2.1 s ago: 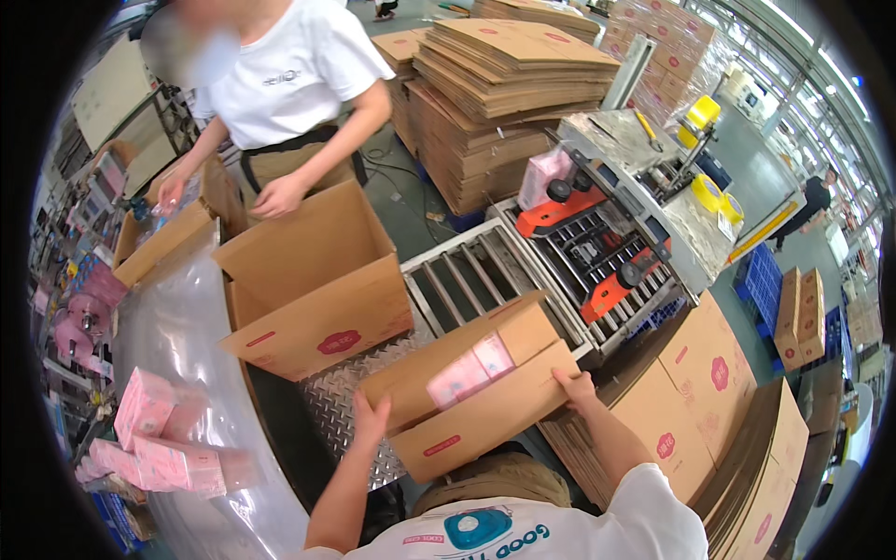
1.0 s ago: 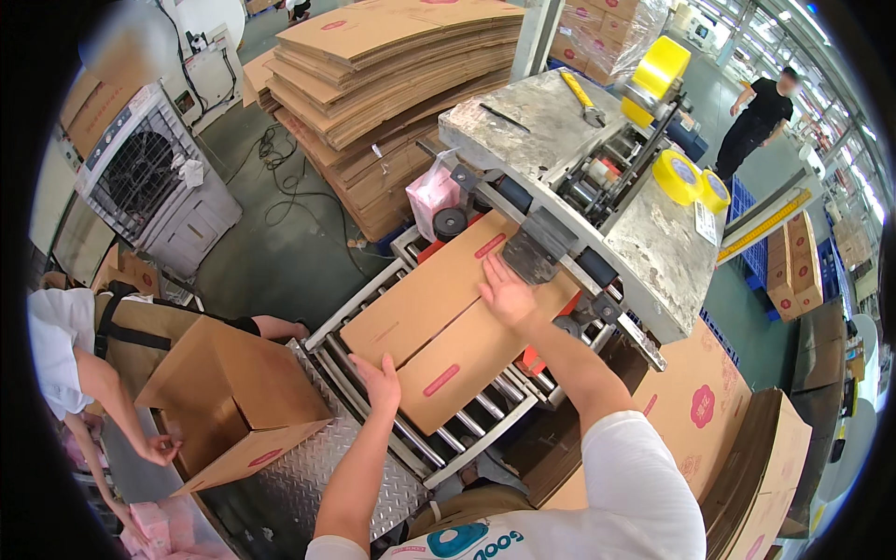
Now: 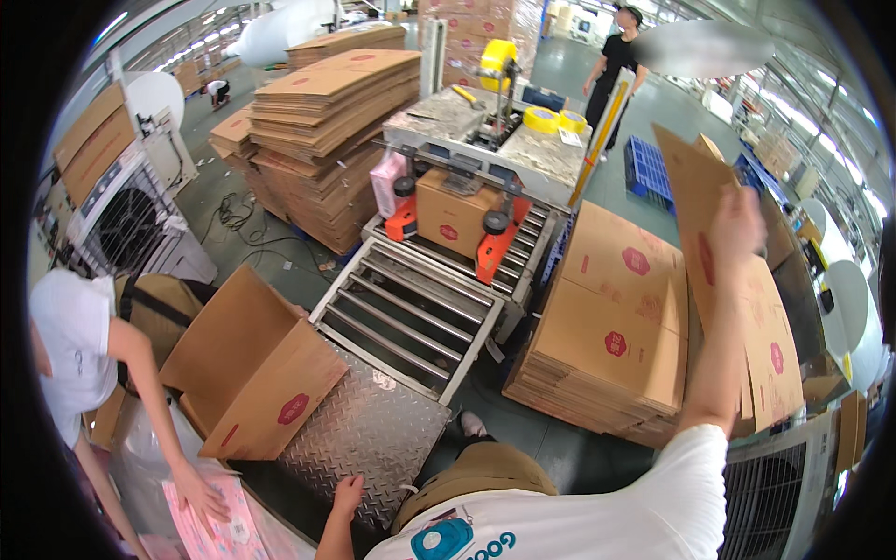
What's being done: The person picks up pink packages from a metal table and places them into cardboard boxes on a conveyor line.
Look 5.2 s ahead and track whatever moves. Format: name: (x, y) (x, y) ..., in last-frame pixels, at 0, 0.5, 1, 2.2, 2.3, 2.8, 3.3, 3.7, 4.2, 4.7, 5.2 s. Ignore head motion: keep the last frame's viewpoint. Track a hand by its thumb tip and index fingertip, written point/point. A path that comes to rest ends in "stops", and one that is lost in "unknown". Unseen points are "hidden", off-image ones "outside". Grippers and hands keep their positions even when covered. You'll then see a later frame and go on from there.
cardboard box with red logo: (703, 231) (554, 243) (374, 400) (347, 395) (337, 414) (323, 462) (336, 408) (360, 433) (356, 406) (354, 479) (319, 520)
left hand: (361, 475)/(361, 478) (311, 438)/(245, 406) (315, 469)/(302, 478) (328, 398)/(311, 388) (283, 384)/(265, 389) (289, 502)/(272, 505) (307, 475)/(323, 450) (350, 483)/(353, 484) (332, 495)/(336, 493) (400, 552)/(415, 554) outside

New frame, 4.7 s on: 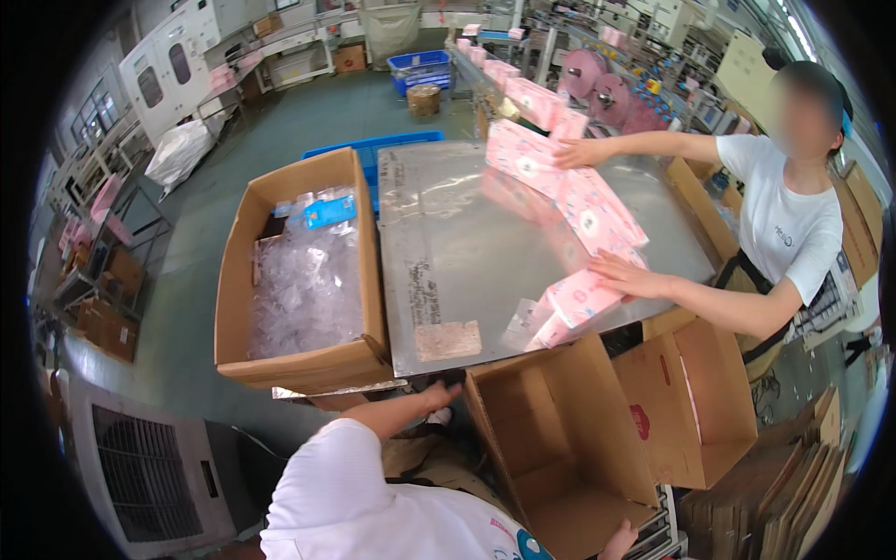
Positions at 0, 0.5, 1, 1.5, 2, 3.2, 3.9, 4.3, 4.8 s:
cardboard box with red logo: (560, 441) (579, 403) stops
blue printed pouch: (329, 211) (329, 211) (336, 217) (375, 239) (451, 283) (432, 262) (438, 285) (414, 271) (402, 255)
narrow blue plastic tool: hidden (300, 213) (300, 213) (300, 213) (302, 195) (333, 204) (332, 205) (321, 214) (262, 206)
left hand: (460, 388)/(442, 387) (324, 230)/(317, 223) (340, 233)/(340, 213) (365, 255)/(375, 263) (310, 200)/(303, 200) (356, 303)/(356, 280) (335, 222)/(337, 220) (321, 211)/(318, 213) (304, 224)/(309, 226)
right hand: (625, 516)/(624, 512) (632, 514)/(639, 525) (619, 428)/(636, 415) (378, 247)/(380, 245) (459, 275)/(462, 275) (475, 242)/(443, 248) (477, 263)/(453, 268) (438, 251)/(422, 261) (407, 251)/(405, 251)

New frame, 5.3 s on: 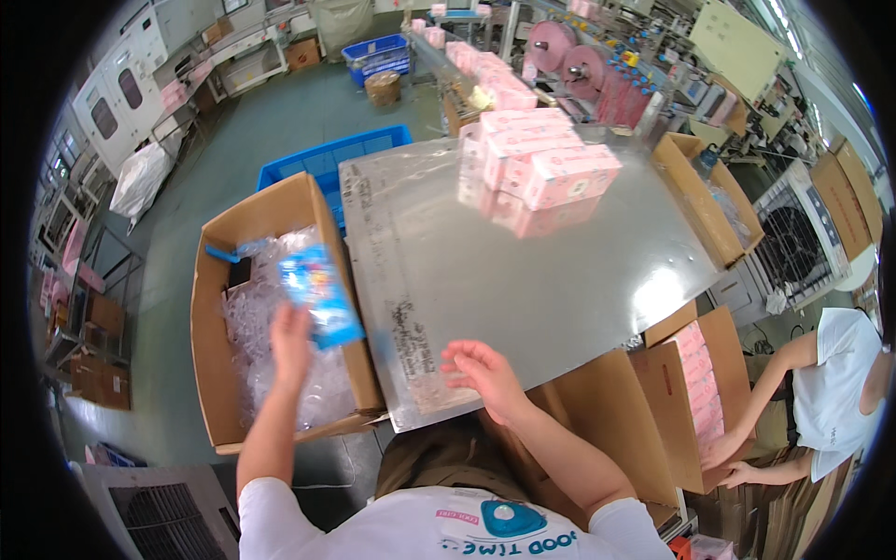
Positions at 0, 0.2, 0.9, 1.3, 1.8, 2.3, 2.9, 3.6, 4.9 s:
blue printed pouch: (321, 295) (266, 290) (267, 265) stops
row of pink tissue packs: (539, 158) (539, 158) (555, 176) (552, 186) (448, 259) (450, 275) (587, 339) (565, 469) (559, 465)
left hand: (306, 311)/(307, 310) (257, 290)/(259, 284) (545, 122)/(509, 97) (505, 173)/(502, 137) (391, 282)/(363, 232) (378, 241)/(373, 236) (477, 259)/(489, 253) (512, 398)/(526, 377) (286, 331)/(289, 329)
right hand: (457, 356)/(448, 347) (510, 360)/(499, 357) (578, 200)/(602, 179) (589, 219)/(602, 196) (509, 223)/(516, 186) (559, 215)/(583, 194) (695, 426)/(688, 415) (593, 540)/(624, 534) (545, 461)/(551, 464)

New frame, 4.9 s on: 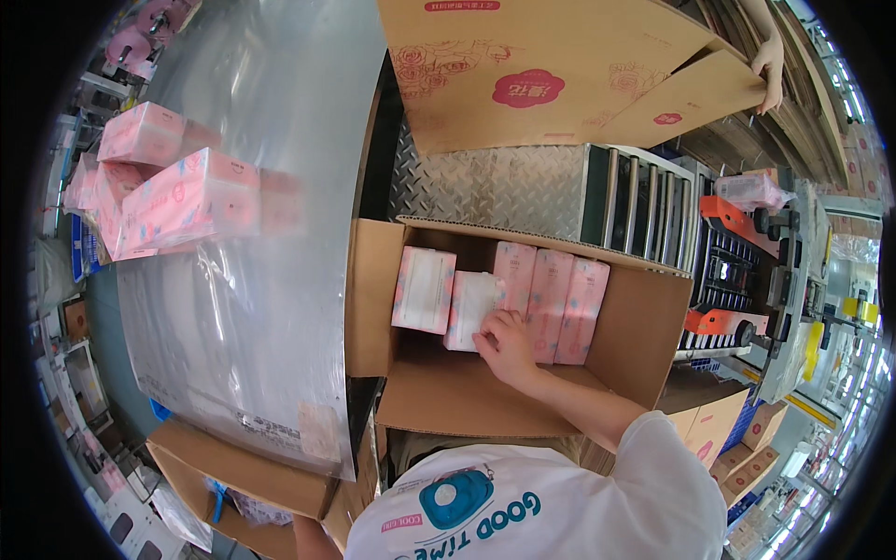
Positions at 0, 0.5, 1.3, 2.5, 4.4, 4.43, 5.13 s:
row of pink tissue packs: (168, 189) (168, 189) (168, 189) (174, 185) (307, 276) (311, 274) (536, 298)
left hand: (274, 477)/(273, 471) (266, 503)/(266, 499) (299, 325)/(324, 302) (122, 217)/(102, 222) (186, 325)/(205, 312) (184, 324)/(201, 309) (421, 324)/(422, 287)
right hand: (477, 337)/(486, 332) (435, 277)/(449, 238) (355, 313)/(345, 299) (116, 163)/(120, 107) (407, 196)/(413, 201) (428, 200)/(433, 198) (622, 360)/(641, 337)

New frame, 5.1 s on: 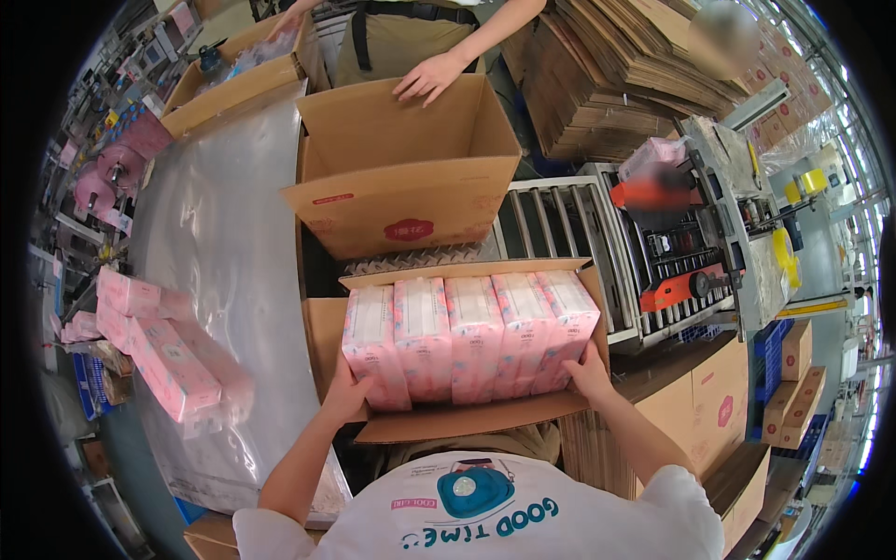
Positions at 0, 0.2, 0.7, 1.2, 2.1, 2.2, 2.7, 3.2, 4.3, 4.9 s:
cardboard box with red logo: (459, 353) (459, 353) (505, 346) (567, 325) (581, 329) (564, 332) (668, 241) (714, 233) (724, 282) (724, 282)
cardboard box with red logo: (693, 413) (693, 413) (693, 413) (693, 413) (693, 413) (693, 413) (693, 413) (693, 413) hidden (479, 325)
row of pink tissue packs: (469, 336) (472, 333) (497, 350) (552, 334) (545, 305) (538, 307) hidden hidden hidden hidden
left hand: (373, 378)/(366, 351) (400, 367)/(393, 325) (393, 349)/(380, 312) (401, 363)/(377, 350) (428, 273)/(417, 264) (425, 305)/(404, 292) (531, 262)/(501, 246) (585, 279)/(569, 264) (469, 383)/(464, 359) (427, 354)/(406, 339)
right hand: (564, 359)/(577, 334) (514, 353)/(548, 300) (520, 319)/(535, 288) (618, 320)/(617, 322) (597, 337)/(632, 324) (602, 336)/(617, 336) (621, 254)/(634, 232) (655, 276)/(666, 262) unknown

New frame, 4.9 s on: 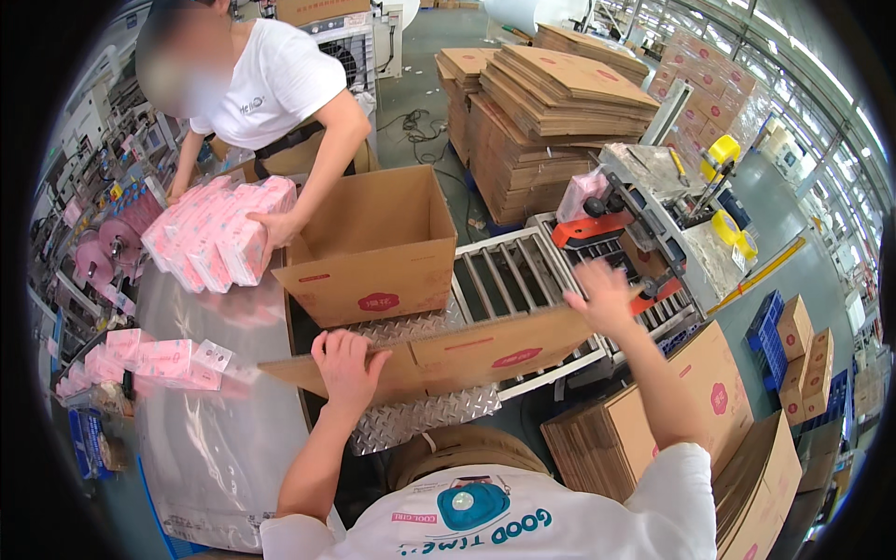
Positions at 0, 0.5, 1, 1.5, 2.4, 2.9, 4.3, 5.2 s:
cardboard box with red logo: (441, 360) (477, 345) (462, 371) (463, 366) (487, 320) (474, 326) (413, 372) (296, 387)
pair of pink tissue packs: hidden hidden hidden hidden hidden (124, 357) (124, 357) (150, 368)
left hand: (384, 356)/(365, 342) (402, 432)/(394, 435) (456, 423)/(457, 409) (414, 386)/(403, 345) (360, 395)/(385, 386) (389, 395)/(377, 390) (290, 482)/(305, 485) (146, 363)/(137, 362)
right hand: (581, 287)/(587, 276) (586, 291)/(597, 291) (548, 426)/(527, 404) (547, 323)/(546, 315) (524, 350)/(513, 335) (569, 295)/(574, 277) (507, 331)/(506, 319) (244, 350)/(239, 342)

